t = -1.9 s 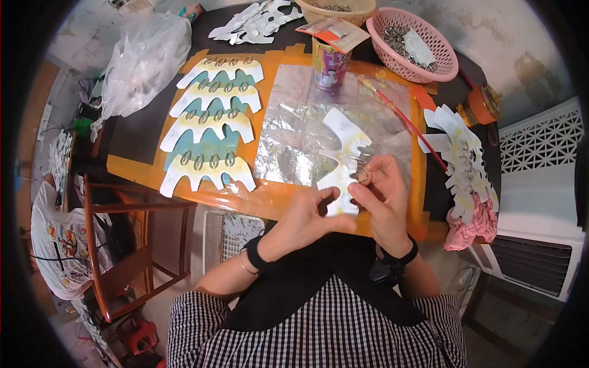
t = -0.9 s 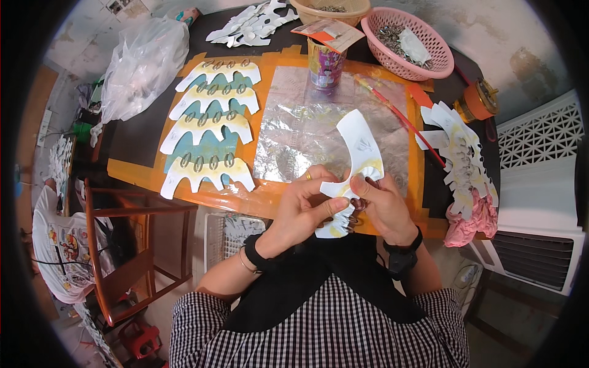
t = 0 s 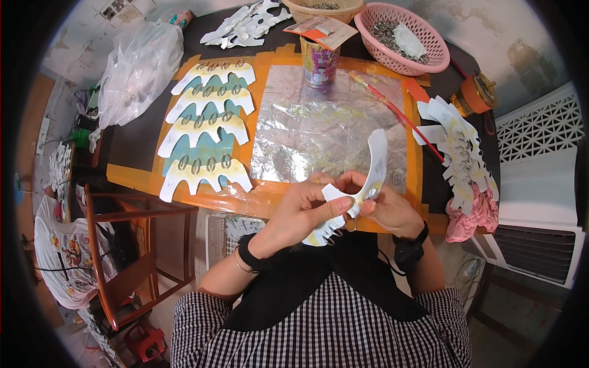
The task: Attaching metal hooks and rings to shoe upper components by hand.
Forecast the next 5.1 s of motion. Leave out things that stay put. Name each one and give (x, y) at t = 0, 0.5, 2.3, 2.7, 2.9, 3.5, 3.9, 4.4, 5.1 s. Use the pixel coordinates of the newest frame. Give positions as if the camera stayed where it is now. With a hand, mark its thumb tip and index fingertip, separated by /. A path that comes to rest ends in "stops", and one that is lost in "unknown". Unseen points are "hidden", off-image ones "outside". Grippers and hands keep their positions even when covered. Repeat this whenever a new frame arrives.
white shoe upper piece with metal rings: (355, 195) (347, 193) (329, 178) (332, 166) (329, 166) (338, 170) (337, 176) (336, 176) (336, 169)
left hand: (346, 203)/(347, 218) (337, 201)/(334, 210) (335, 176)/(326, 188) (332, 160)/(332, 178) (325, 149)/(326, 166) (356, 196)/(341, 173) (357, 204)/(340, 178) (350, 200)/(336, 171) (333, 193)/(325, 167)
right hand: (369, 207)/(333, 188) (368, 205)/(346, 183) (337, 187)/(336, 186) (334, 191)/(339, 187) (340, 188)/(343, 185) (346, 187)/(350, 193) (354, 179)/(351, 191) (360, 174)/(349, 185) (346, 184)/(346, 183)

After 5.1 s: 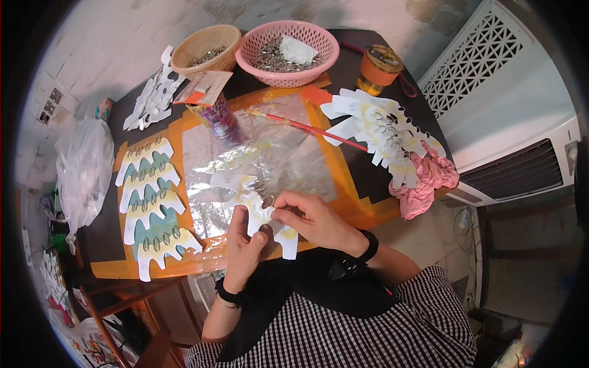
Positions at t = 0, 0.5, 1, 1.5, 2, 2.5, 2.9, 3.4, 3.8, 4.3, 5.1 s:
white shoe upper piece with metal rings: (257, 208) (291, 190) (291, 204) stops
white shoe upper piece with metal rings: (385, 132) (385, 132) (379, 128) (371, 124) (378, 126) (297, 146) (270, 161) (270, 197) (278, 189) (266, 190) (263, 183)
left hand: (262, 230)/(254, 207) (262, 223)/(264, 208) (275, 224)/(274, 218) (281, 222)/(278, 217) (284, 219)/(281, 213) (324, 174)/(295, 152) (283, 168)/(270, 168) (282, 199)/(293, 184) (282, 182)/(292, 174) (272, 186)/(272, 181) (264, 174)/(269, 177)
right hand: (275, 216)/(276, 213) (309, 186)/(303, 184) (379, 131)/(384, 127) (370, 124)/(377, 113) (379, 108)/(387, 106) (328, 140)/(335, 130) (293, 172)/(299, 154) (289, 166)/(281, 181) (292, 175)/(288, 177) (279, 182)/(280, 173) (276, 188)/(280, 184)

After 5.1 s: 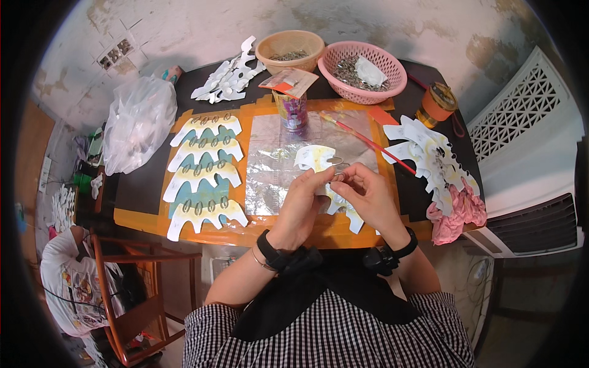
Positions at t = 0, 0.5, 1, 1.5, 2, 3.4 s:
white shoe upper piece with metal rings: (326, 177) (320, 186) (321, 191) (318, 192) (315, 191) (343, 188)
left hand: (329, 169)/(331, 174) (319, 178)/(328, 176) (330, 189)/(330, 190) (336, 196)/(330, 187) (335, 197)/(325, 182) (330, 187)/(329, 178)
right hand: (334, 185)/(338, 183) (332, 194)/(342, 168) (335, 196)/(338, 173) (340, 197)/(341, 175) (342, 202)/(343, 184) (355, 198)/(355, 190)

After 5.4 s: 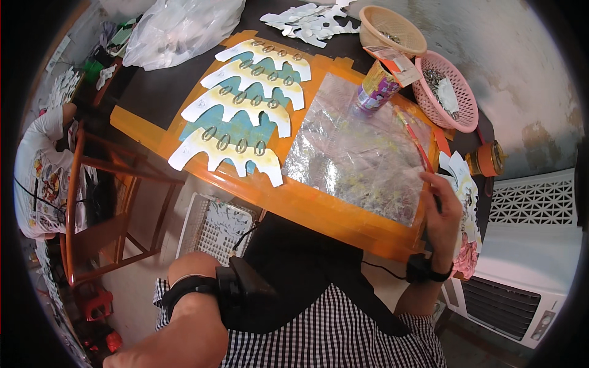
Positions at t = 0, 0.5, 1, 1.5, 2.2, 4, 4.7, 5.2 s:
white shoe upper piece with metal rings: (230, 152) (230, 152) (233, 149) (272, 157) (358, 195) (358, 200) stops
crumpled pink cloth: (467, 256) (467, 256) (467, 256) (467, 256) (467, 256) hidden hidden (424, 243)
right hand: (424, 194)/(428, 177) (308, 174)/(306, 159) (280, 163)/(280, 140) (345, 173)/(343, 156) (401, 224)/(403, 216) (468, 240)/(458, 250) (432, 255)/(422, 266) (404, 245)/(400, 258)

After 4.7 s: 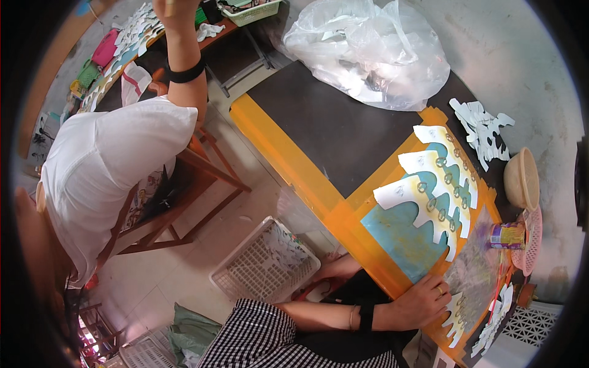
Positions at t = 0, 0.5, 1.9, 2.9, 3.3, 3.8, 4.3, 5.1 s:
crumpled pink cloth: hidden (477, 352) (432, 349) (413, 338) (417, 334) (416, 342) (424, 352) (432, 347)
left hand: (442, 309)/(444, 302) (448, 314)/(445, 300) (437, 342)/(445, 312) (426, 333)/(444, 314) (417, 337)/(442, 317) (410, 340)/(441, 321) (412, 336)/(442, 324) (416, 334)/(444, 307)
right hand: (461, 352)/(448, 356) (459, 347)/(447, 352) (458, 346)/(456, 330) (425, 346)/(429, 341) (417, 343)/(423, 338) (411, 343)/(414, 338) (404, 343)/(409, 338) (418, 337)/(418, 333)

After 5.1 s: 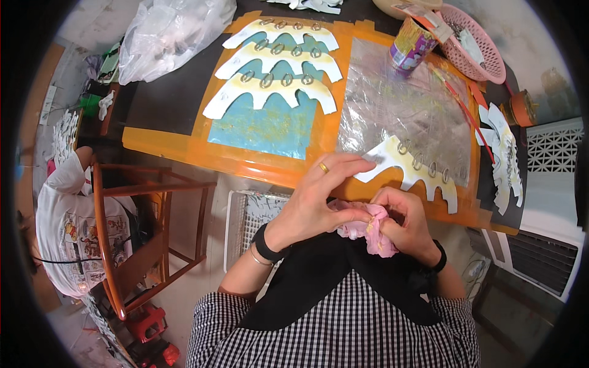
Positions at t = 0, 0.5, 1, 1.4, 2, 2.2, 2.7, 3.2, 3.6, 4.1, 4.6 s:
crumpled pink cloth: (368, 225) (363, 225) (367, 231) (386, 228) (398, 222) (392, 224) (395, 229) (396, 227) (401, 226) stops
left hand: (365, 217)/(367, 167) (360, 218)/(364, 167) (360, 217)/(375, 175) (382, 213)/(392, 161) (378, 207)/(379, 182) (384, 215)/(383, 186) (388, 224)/(387, 184) (384, 219)/(388, 183) (392, 221)/(393, 184) (391, 215)/(387, 178) (398, 222)/(396, 183)
right hand: (378, 220)/(376, 215) (372, 219)/(368, 209) (362, 224)/(366, 221) (388, 220)/(390, 218) (406, 215)/(397, 202) (395, 221)/(393, 204) (397, 224)/(396, 216) (395, 220)/(393, 213) (399, 220)/(399, 212) (404, 216)/(400, 207) (399, 225)/(403, 220)

